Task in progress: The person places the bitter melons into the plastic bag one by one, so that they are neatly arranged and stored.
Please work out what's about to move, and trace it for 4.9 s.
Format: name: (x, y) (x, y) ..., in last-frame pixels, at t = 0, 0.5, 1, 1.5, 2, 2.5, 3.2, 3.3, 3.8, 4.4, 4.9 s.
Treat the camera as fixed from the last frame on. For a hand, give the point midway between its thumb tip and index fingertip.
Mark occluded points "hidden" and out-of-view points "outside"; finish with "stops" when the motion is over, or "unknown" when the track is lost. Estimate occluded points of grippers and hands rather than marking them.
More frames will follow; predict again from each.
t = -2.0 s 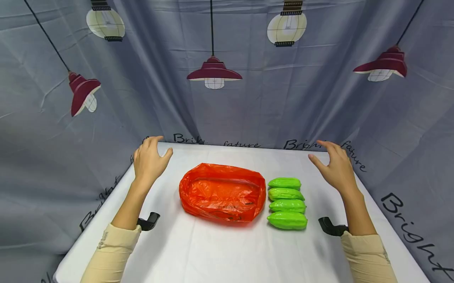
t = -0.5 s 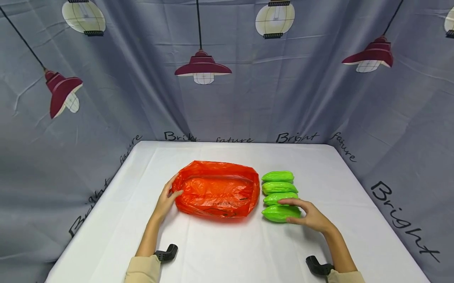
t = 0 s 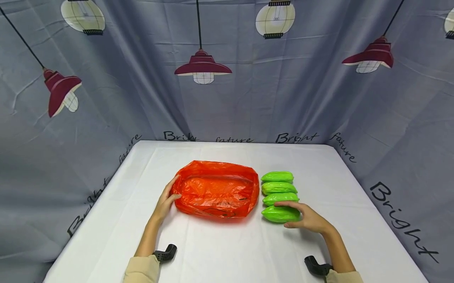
green bitter melon: (281, 214) (281, 214) (280, 214) (279, 213) (279, 212) (279, 211) (276, 212) (274, 209) (273, 188) (252, 174) (224, 170)
right hand: (285, 216) (283, 219) (285, 218) (285, 217) (285, 215) (286, 214) (282, 213) (282, 211) (282, 190) (261, 175) (230, 170)

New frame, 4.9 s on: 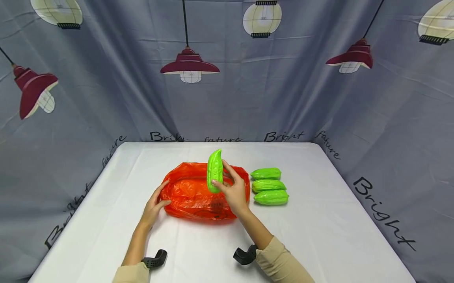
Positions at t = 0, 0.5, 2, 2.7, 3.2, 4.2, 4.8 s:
green bitter melon: (215, 171) (189, 176) (179, 193) stops
right hand: (221, 171) (194, 173) (182, 189) (187, 185) (197, 177) (257, 176) (272, 192)

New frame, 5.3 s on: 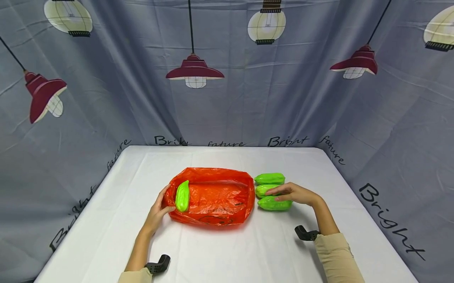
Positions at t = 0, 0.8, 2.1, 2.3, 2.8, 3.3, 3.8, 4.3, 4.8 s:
green bitter melon: (275, 204) (274, 206) (273, 209) (273, 209) (272, 209) (268, 201) (256, 185) (244, 178) (232, 178)
right hand: (276, 198) (277, 205) (276, 211) (275, 211) (275, 210) (273, 201) (260, 185) (248, 179) (236, 180)

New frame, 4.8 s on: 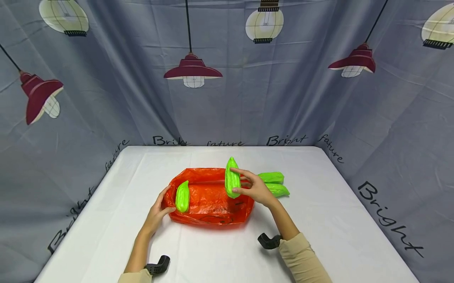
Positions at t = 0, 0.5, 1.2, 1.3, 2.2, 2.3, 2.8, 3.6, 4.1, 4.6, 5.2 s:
green bitter melon: (233, 178) (222, 182) (206, 192) (204, 193) (198, 198) stops
right hand: (236, 180) (225, 185) (206, 193) (205, 194) (197, 198) (197, 198) (195, 199) (196, 198) (201, 195) (223, 187) (254, 168)

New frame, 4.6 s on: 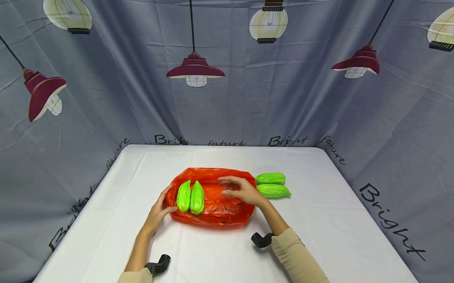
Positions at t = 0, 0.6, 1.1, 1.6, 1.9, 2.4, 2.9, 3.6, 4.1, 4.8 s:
right hand: (225, 187) (256, 168) (269, 175) (276, 183) (276, 185) (276, 191) (275, 193) (276, 195) (277, 191) (273, 183)

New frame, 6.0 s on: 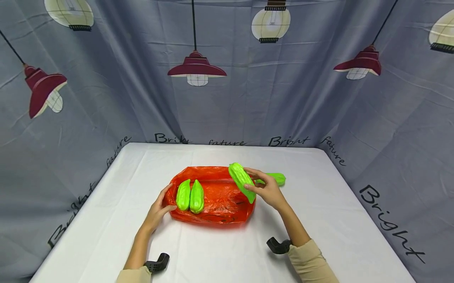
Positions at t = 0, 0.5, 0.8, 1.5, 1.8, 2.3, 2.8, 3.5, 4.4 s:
green bitter melon: (243, 182) (225, 183) (218, 187) (212, 195) stops
right hand: (249, 178) (231, 180) (223, 183) (216, 189) stops

